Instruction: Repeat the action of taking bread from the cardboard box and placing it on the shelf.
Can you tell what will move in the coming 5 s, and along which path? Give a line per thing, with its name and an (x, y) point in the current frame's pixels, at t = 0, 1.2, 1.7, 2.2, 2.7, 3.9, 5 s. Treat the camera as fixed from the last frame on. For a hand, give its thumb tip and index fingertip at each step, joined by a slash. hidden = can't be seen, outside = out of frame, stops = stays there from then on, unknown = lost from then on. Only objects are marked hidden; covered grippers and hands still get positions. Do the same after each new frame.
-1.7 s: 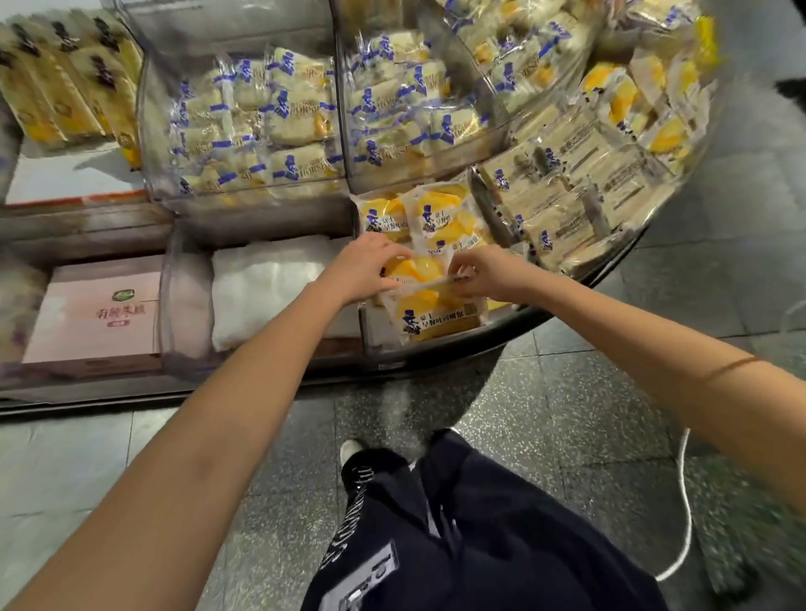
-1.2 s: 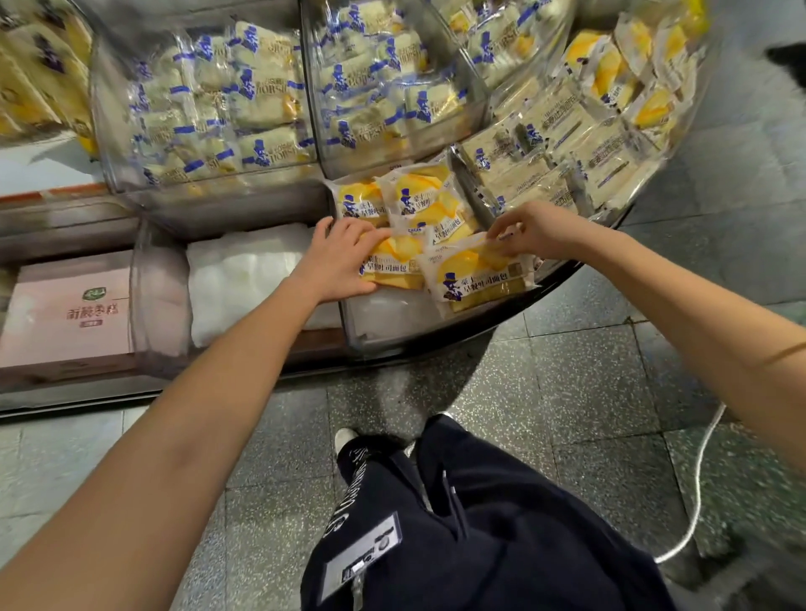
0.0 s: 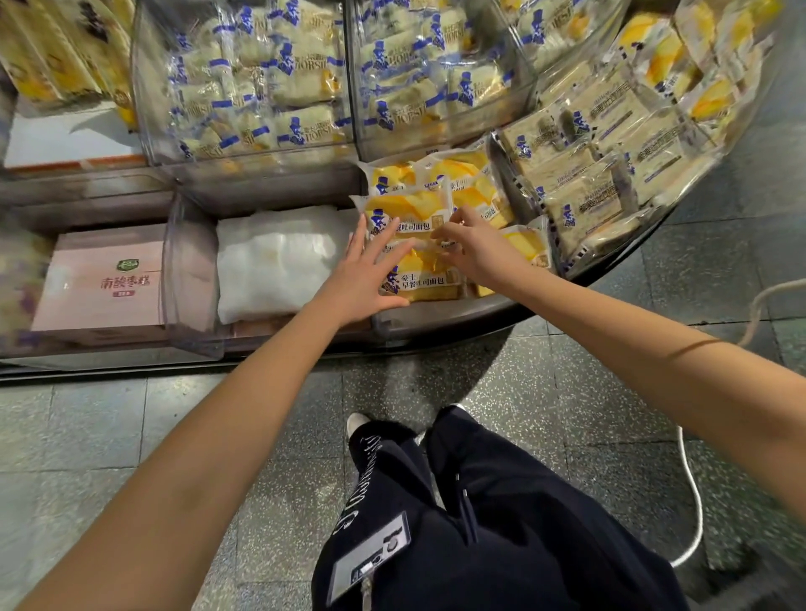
yellow square toast packet: (423, 271) (431, 413) (431, 413) hidden hidden hidden hidden
left hand: (408, 301)/(414, 236) (545, 258)/(578, 204) outside outside outside outside outside
right hand: (444, 257)/(437, 240) (617, 275)/(649, 242) outside outside outside outside outside

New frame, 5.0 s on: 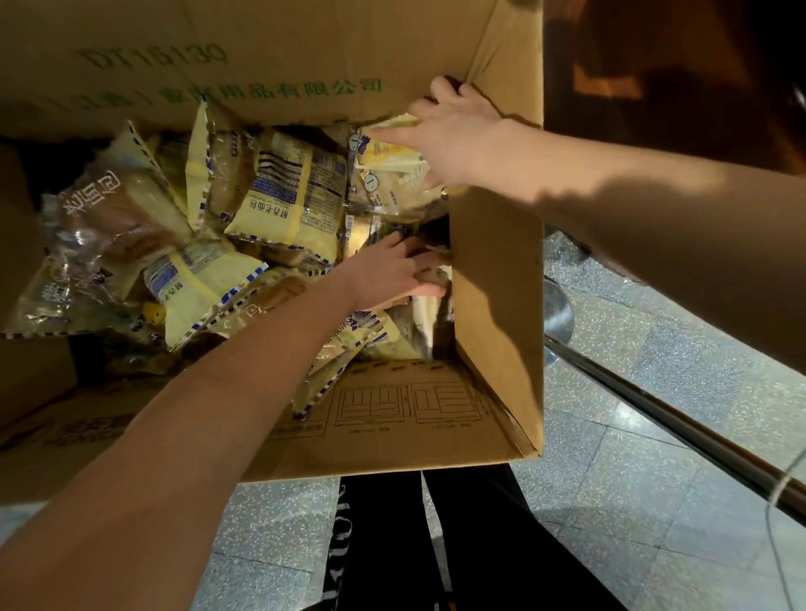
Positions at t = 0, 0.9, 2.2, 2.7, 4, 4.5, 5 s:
long yellow bread packet: (427, 309) (420, 310) (419, 323) (409, 308) hidden hidden hidden
long yellow bread packet: (388, 149) (387, 175) (397, 162) (396, 161) (149, 2) hidden hidden
left hand: (397, 292)/(448, 284) (388, 294)/(443, 294) (405, 286)/(433, 291) (385, 284)/(417, 281) outside unknown
right hand: (423, 175)/(371, 112) (415, 176)/(368, 144) (426, 163)/(412, 132) (425, 159)/(411, 130) outside unknown

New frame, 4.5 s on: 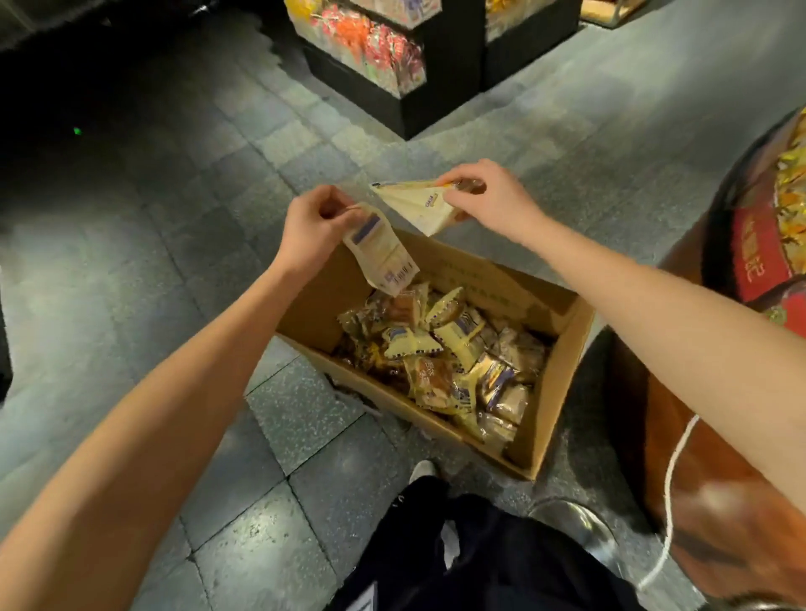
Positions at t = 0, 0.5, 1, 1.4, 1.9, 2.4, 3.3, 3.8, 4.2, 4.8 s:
long yellow bread packet: (380, 251) (91, 389) outside hidden hidden hidden hidden hidden hidden hidden
long yellow bread packet: (418, 203) (118, 312) outside hidden hidden hidden hidden hidden hidden hidden
left hand: (365, 212)/(356, 215) (44, 327)/(33, 341) outside unknown
right hand: (449, 192)/(439, 184) (204, 268)/(183, 260) outside unknown

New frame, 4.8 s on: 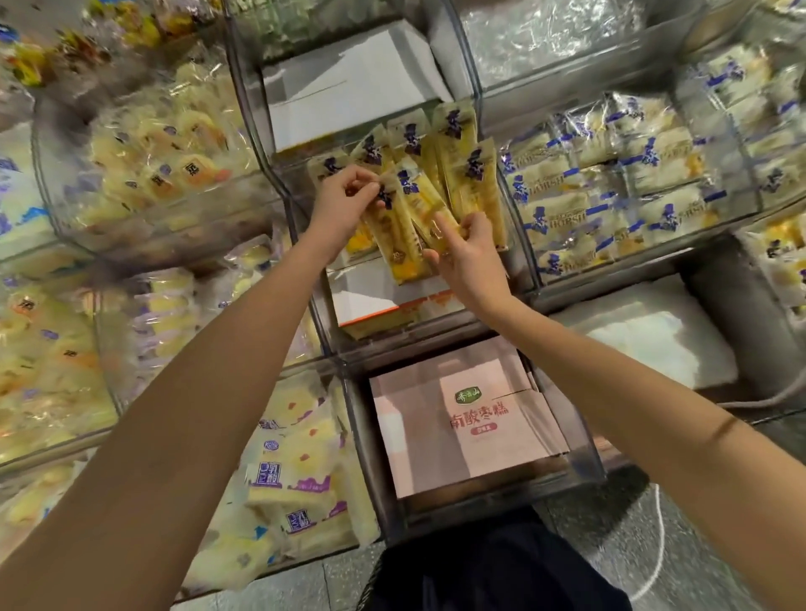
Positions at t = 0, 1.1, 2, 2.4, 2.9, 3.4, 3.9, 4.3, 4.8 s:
long yellow bread packet: (394, 232) (406, 231) (401, 225) (406, 269) (406, 269) hidden hidden hidden hidden
long yellow bread packet: (426, 205) (447, 223) (443, 212) (444, 242) (444, 242) hidden hidden hidden hidden
left hand: (375, 188)/(381, 184) (409, 252)/(385, 220) (410, 239)/(363, 196) (448, 212)/(434, 144) (627, 336)/(669, 275) outside unknown
right hand: (433, 255)/(444, 220) (456, 274)/(440, 206) (451, 257)/(439, 197) (471, 243)/(468, 174) (707, 384)/(761, 303) outside unknown

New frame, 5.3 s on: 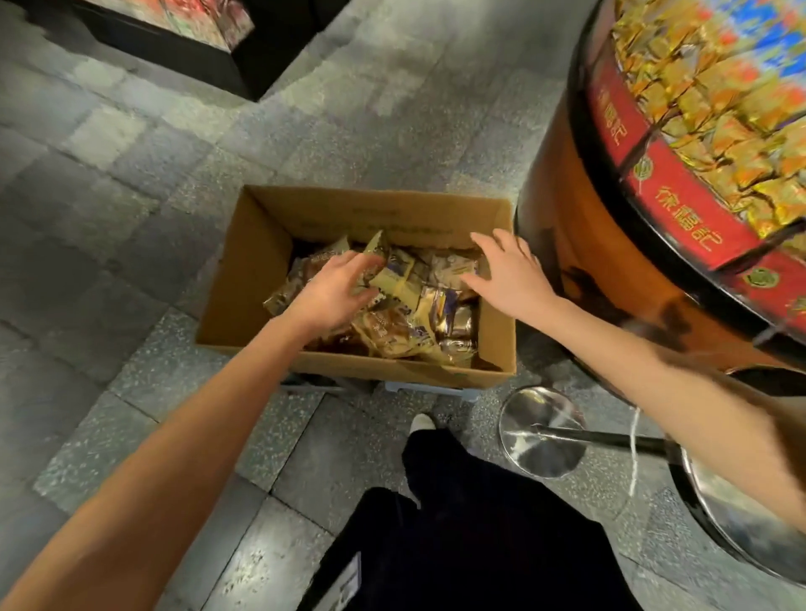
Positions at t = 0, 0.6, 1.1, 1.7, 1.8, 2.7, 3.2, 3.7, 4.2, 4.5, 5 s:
tan square bread packet: (438, 310) (438, 310) (438, 310) (438, 310) (438, 310) (422, 277) (416, 274) (412, 272) (409, 259) (392, 250) (339, 216)
tan square bread packet: (463, 319) (463, 319) (463, 319) (463, 319) (463, 319) (463, 319) (463, 319) (452, 321) (448, 305) (445, 276) (402, 221)
left hand: (376, 294)/(381, 263) (397, 249)/(405, 234) (413, 281)/(422, 270) (428, 297)/(436, 275) (431, 298)/(437, 278) (409, 274)/(408, 269) (403, 272)/(402, 265) (398, 272)/(394, 266) (391, 263)/(388, 257) (378, 248)/(379, 241) (318, 211)/(324, 203)
right hand: (463, 275)/(475, 233) (467, 234)/(482, 213) (452, 275)/(456, 255) (457, 280)/(453, 257) (454, 281)/(452, 258) (446, 290)/(454, 271) (441, 308)/(452, 286) (436, 309)/(443, 288) (449, 290)/(450, 279) (449, 268)/(456, 257) (408, 207)/(413, 192)

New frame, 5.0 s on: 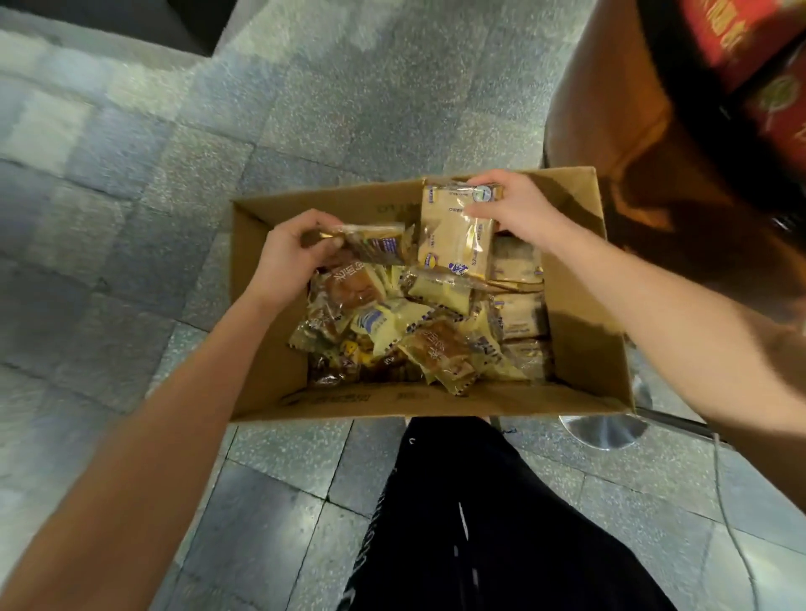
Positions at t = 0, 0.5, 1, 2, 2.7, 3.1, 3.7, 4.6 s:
tan square bread packet: (370, 243) (221, 277) (46, 585) hidden hidden hidden hidden outside
tan square bread packet: (456, 231) (330, 213) (150, 391) outside hidden hidden outside outside
left hand: (340, 244)/(347, 233) (203, 281)/(199, 285) outside/(5, 593) unknown
right hand: (462, 210)/(464, 184) (325, 182)/(319, 146) (141, 347)/(115, 300) unknown

